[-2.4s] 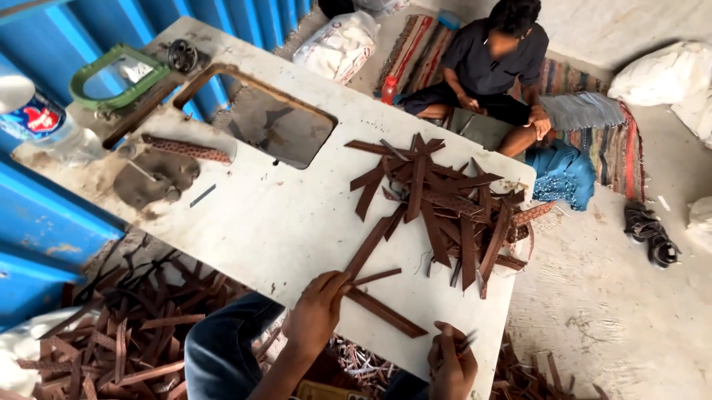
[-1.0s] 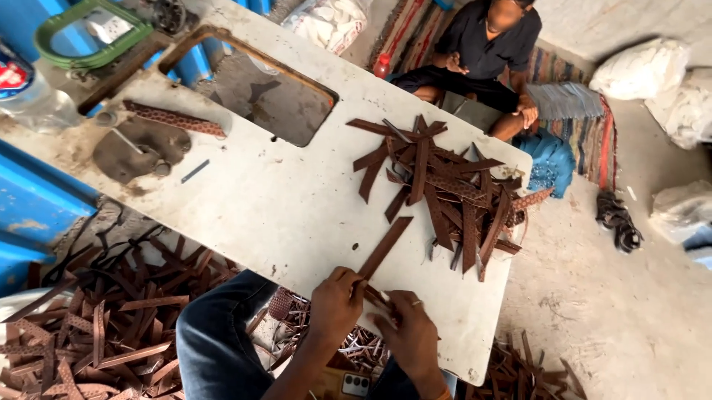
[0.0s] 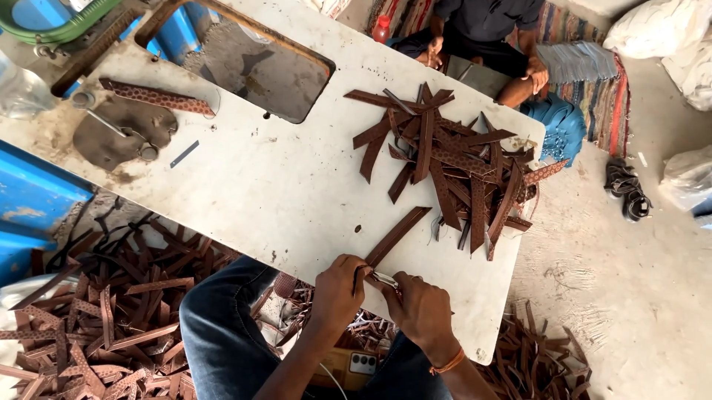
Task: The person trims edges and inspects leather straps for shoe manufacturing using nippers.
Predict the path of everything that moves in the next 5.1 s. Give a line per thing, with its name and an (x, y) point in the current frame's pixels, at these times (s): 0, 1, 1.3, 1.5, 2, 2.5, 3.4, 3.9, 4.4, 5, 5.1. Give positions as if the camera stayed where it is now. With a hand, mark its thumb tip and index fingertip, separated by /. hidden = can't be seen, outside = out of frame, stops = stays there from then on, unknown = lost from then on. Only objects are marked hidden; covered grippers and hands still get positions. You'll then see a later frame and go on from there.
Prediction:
metal thread nippers: (385, 280) (382, 276) (384, 273) (382, 271) (381, 276) (379, 274) (378, 275) (371, 275) (381, 278) (377, 273) (377, 271)
right hand: (384, 285)/(399, 292) (382, 280)/(394, 286) (381, 278)/(397, 283) (378, 274)/(395, 280) (380, 281)/(399, 288) (377, 277)/(395, 288) (377, 278)/(393, 285) (366, 277)/(384, 288) (370, 282)/(379, 278) (369, 277)/(391, 286) (368, 276)/(388, 285)

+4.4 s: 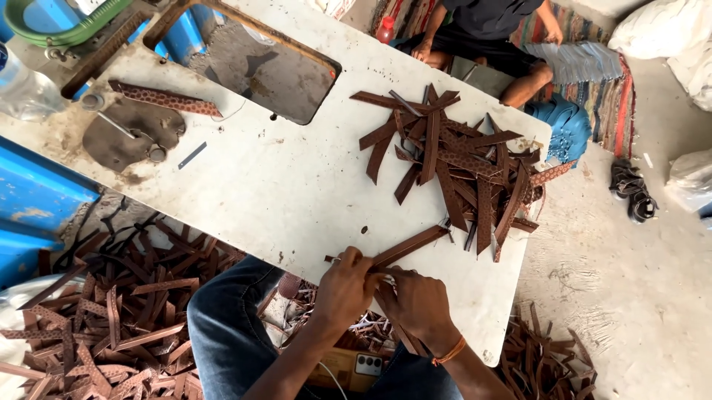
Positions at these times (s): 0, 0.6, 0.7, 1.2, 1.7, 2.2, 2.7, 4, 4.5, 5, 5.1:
metal thread nippers: (387, 279) (383, 274) (383, 272) (378, 271) (377, 276) (377, 275) (377, 273) (382, 296) hidden hidden hidden
brown V-shaped leather strap: (384, 258) (383, 256) (383, 255) (379, 256) (380, 261) (380, 261) (379, 260) (394, 279) (432, 258) hidden hidden
left hand: (374, 271)/(365, 266) (366, 263)/(362, 264) (367, 263)/(363, 264) (354, 252)/(356, 256) (359, 260)/(357, 261) (361, 260)/(358, 266) (357, 258)/(356, 263) (348, 286)/(356, 287) (345, 296)/(346, 305) (384, 292)/(385, 294) (403, 232)/(399, 240)
right hand: (377, 282)/(385, 278) (375, 278)/(397, 287) (374, 276)/(394, 285) (372, 274)/(390, 285) (368, 281)/(387, 291) (371, 281)/(386, 291) (372, 277)/(389, 288) (379, 298)/(378, 302) (411, 282)/(408, 277) (418, 271)/(412, 262) (432, 275)/(426, 271)

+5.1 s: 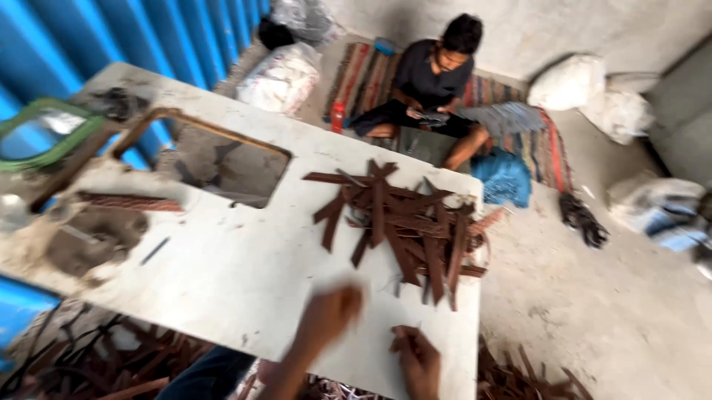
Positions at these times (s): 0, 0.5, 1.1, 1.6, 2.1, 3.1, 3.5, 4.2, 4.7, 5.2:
metal thread nippers: hidden (414, 342) (414, 341) hidden hidden (382, 356) (374, 348) (367, 344) (363, 340) (388, 352)
brown V-shaped leather strap: (378, 193) (380, 192) (345, 303) (300, 305) (358, 318) (354, 321) (357, 320) (352, 318) (353, 316) (355, 323)
left hand: (359, 295)/(357, 303) (376, 213)/(366, 208) (325, 297)/(324, 282) (330, 336)/(340, 319) (347, 338)/(343, 321) (349, 342)/(348, 335) (346, 338)/(348, 333) (347, 337)/(345, 335) (348, 348)/(347, 336) (346, 340)/(347, 335)
right hand: (398, 334)/(392, 330) (402, 332)/(395, 339) (408, 331)/(393, 335) (409, 331)/(401, 337) (394, 347)/(398, 331) (365, 358)/(375, 339) (372, 355)/(381, 348) (367, 350)/(379, 350) (364, 346)/(381, 353) (371, 352)/(386, 343)

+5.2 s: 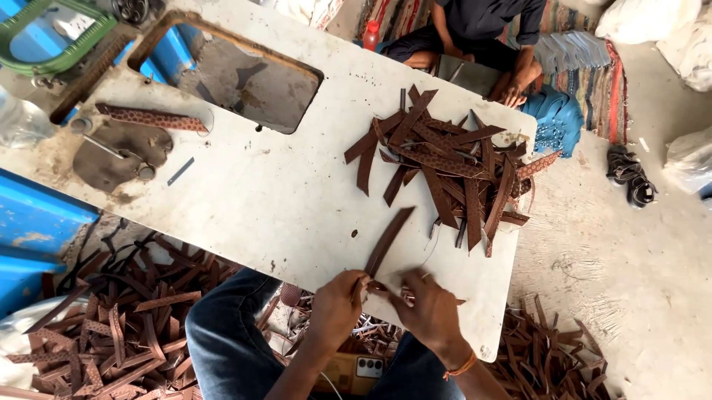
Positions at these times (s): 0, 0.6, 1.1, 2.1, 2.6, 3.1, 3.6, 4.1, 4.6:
metal thread nippers: (405, 294) (397, 292) (381, 282) (381, 280) (382, 283) (378, 283) (376, 283) stops
left hand: (363, 279)/(364, 275) (361, 278)/(360, 275) (363, 279)/(361, 276) (361, 280)/(360, 277) (354, 273)/(358, 276) (352, 272)/(359, 276) (353, 269)/(358, 276) (348, 273)/(347, 276) (346, 273)/(346, 277)
right hand: (387, 293)/(403, 285) (386, 291)/(395, 276) (383, 287)/(394, 289) (381, 285)/(390, 284) (384, 289)/(390, 279) (383, 289)/(389, 288) (380, 289)/(385, 286) (380, 290)/(385, 280) (375, 287)/(379, 280)

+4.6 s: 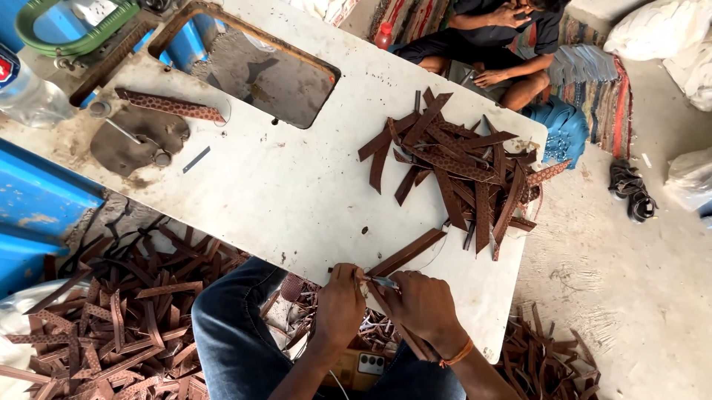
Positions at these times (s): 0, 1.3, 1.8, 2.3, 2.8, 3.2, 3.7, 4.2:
metal thread nippers: (384, 282) (377, 280) (379, 282) (377, 279) (377, 278) (377, 272) (455, 308) hidden
brown V-shaped leather strap: (382, 269) (380, 265) (380, 265) (381, 264) (381, 263) (381, 260) (455, 289) hidden
left hand: (357, 273)/(355, 277) (349, 266)/(355, 274) (349, 264)/(352, 272) (352, 264)/(353, 275) (345, 260)/(350, 269) (335, 261)/(348, 269) (250, 284)/(268, 283) (340, 340)/(349, 326)
right hand: (386, 289)/(390, 282) (372, 284)/(387, 292) (376, 287)/(385, 284) (374, 285)/(389, 291) (375, 286)/(389, 289) (379, 279)/(388, 279) (437, 310)/(439, 308) (357, 322)/(347, 302)

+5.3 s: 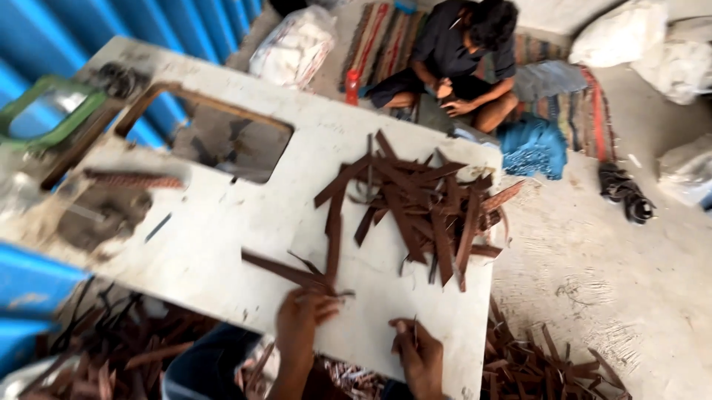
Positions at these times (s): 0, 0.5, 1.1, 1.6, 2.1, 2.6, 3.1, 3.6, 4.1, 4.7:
metal thread nippers: (415, 332) (403, 331) (452, 329) (373, 342) (349, 331) (380, 316) (361, 340) (374, 337) (353, 335) (352, 330)
brown V-shaped leather strap: (323, 284) (343, 307) (330, 343) (328, 312) (327, 329) (330, 310) (330, 314) (335, 311) stops
left hand: (314, 293)/(321, 292) (347, 311)/(333, 301) (332, 333)/(322, 326) (336, 326)/(325, 302) (328, 332)/(325, 316) (334, 322)/(330, 312) (329, 333)/(336, 313) (334, 329)/(336, 318) (331, 321)/(334, 318) (332, 321)/(335, 318)
right hand: (402, 326)/(391, 328) (385, 321)/(383, 318) (438, 320)/(417, 325) (378, 340)/(376, 323) (333, 338)/(338, 313) (362, 309)/(357, 316) (344, 334)/(345, 335) (356, 331)/(357, 325) (352, 338)/(364, 336) (351, 336)/(364, 335)

